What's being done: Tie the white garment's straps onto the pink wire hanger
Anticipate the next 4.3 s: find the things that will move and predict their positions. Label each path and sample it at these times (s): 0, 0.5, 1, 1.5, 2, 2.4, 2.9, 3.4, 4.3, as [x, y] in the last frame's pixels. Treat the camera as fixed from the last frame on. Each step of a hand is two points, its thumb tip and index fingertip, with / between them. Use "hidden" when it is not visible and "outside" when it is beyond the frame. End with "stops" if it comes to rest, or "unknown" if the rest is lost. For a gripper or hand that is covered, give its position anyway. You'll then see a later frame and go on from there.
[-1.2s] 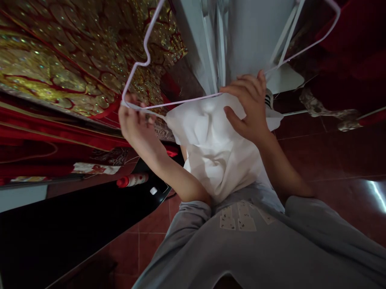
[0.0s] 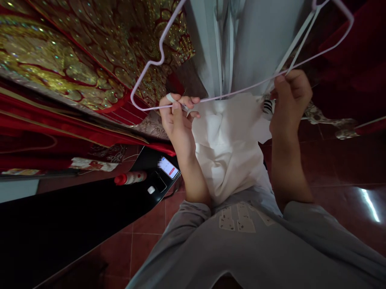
left hand: [175, 97]/[177, 100] [174, 97]/[176, 100] [175, 96]/[176, 100] [167, 108]/[162, 101] [134, 109]/[131, 98] [154, 103]/[143, 100] [172, 88]/[138, 75] [161, 92]/[144, 86] [173, 94]/[179, 96]
right hand: [277, 79]/[278, 84] [288, 55]/[289, 56] unknown

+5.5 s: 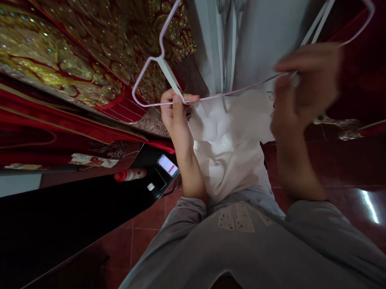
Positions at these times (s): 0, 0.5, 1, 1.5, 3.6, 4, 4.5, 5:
pink wire hanger: [238, 91] [226, 97] [226, 97] [222, 98] [236, 94] [235, 95] [233, 98] [240, 96]
white strappy garment: [228, 143] [226, 150] [224, 150] [221, 149] [228, 147] [228, 150] [223, 150] [227, 151]
left hand: [172, 94]/[178, 97] [176, 113]/[183, 113] [108, 76]/[129, 55] [151, 119]/[148, 104] [188, 102]/[196, 107] [183, 112]/[178, 100] [146, 97]/[130, 89] [185, 86]/[165, 64]
right hand: [279, 72]/[262, 73] [232, 105]/[224, 98] [232, 106]/[224, 96] [230, 109]/[223, 98] unknown

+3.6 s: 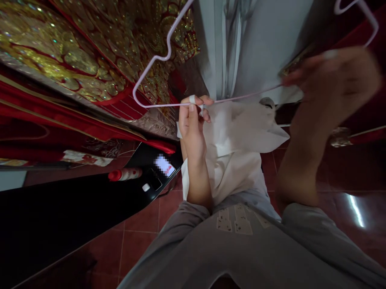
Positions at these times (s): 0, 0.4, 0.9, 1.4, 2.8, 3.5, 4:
pink wire hanger: [241, 96] [239, 97] [239, 100] [245, 99] [243, 97] [231, 98] [231, 99]
left hand: [193, 101]/[200, 106] [187, 111]/[182, 99] [152, 94]/[136, 84] [191, 85]/[174, 62] [178, 95]/[184, 100] [197, 108]/[192, 108] [181, 108]/[183, 106]

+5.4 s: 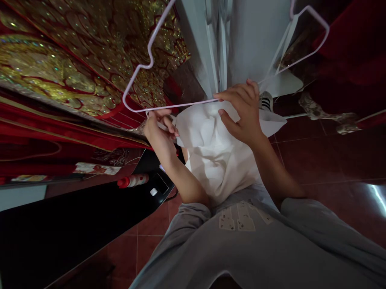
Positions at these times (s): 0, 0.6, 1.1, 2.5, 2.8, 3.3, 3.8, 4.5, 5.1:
pink wire hanger: [217, 100] [218, 93] [224, 93] [225, 93] [222, 94] [228, 95] [227, 96] [225, 98] [225, 99]
white strappy garment: [218, 150] [220, 147] [226, 146] [227, 141] [226, 149] [224, 149] [223, 150] [223, 151] [222, 152]
left hand: [141, 109]/[167, 115] [163, 98]/[171, 107] [157, 96]/[172, 110] [160, 96]/[173, 112] [165, 96]/[177, 112] [161, 116]/[160, 105] [136, 115]/[125, 106] [148, 78]/[150, 85] [169, 91]/[146, 65]
right hand: [220, 110]/[211, 99] [239, 103]/[235, 86] [262, 84]/[265, 88] unknown

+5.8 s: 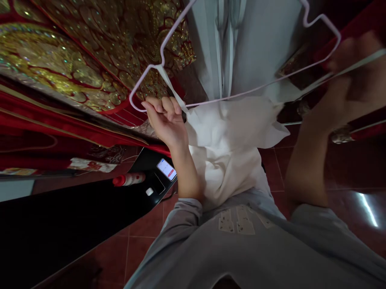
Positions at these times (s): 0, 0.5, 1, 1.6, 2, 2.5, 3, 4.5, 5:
pink wire hanger: [232, 96] [230, 98] [232, 99] [224, 101] [224, 103] [226, 104] [223, 104] [241, 97] [240, 97]
white strappy garment: [228, 147] [228, 146] [226, 149] [224, 152] [225, 154] [225, 153] [222, 153] [235, 144] [232, 146]
left hand: [129, 101]/[160, 114] [124, 96]/[158, 109] [127, 98]/[160, 111] [163, 103]/[170, 102] [186, 114]/[190, 124] [106, 77]/[144, 67] [172, 113]/[167, 106] [185, 104]/[190, 115] [186, 105]/[190, 115]
right hand: [348, 71]/[373, 46] [293, 58]/[301, 38] [292, 62]/[301, 39] [225, 112]/[218, 103] [228, 112]/[222, 104] [229, 113]/[221, 101] [225, 118]/[221, 104] unknown

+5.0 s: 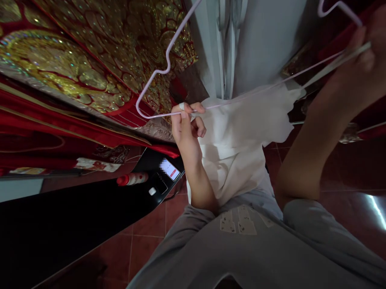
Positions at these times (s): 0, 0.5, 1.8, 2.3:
white strappy garment: [234, 147] [234, 156] [230, 157] [234, 156]
left hand: [187, 106]/[191, 116] [187, 107]/[191, 113] [174, 79]/[171, 89] [165, 104]/[181, 111]
right hand: [368, 35]/outside [247, 102]/[241, 105] [250, 101]/[244, 108] [256, 100]/[237, 104]

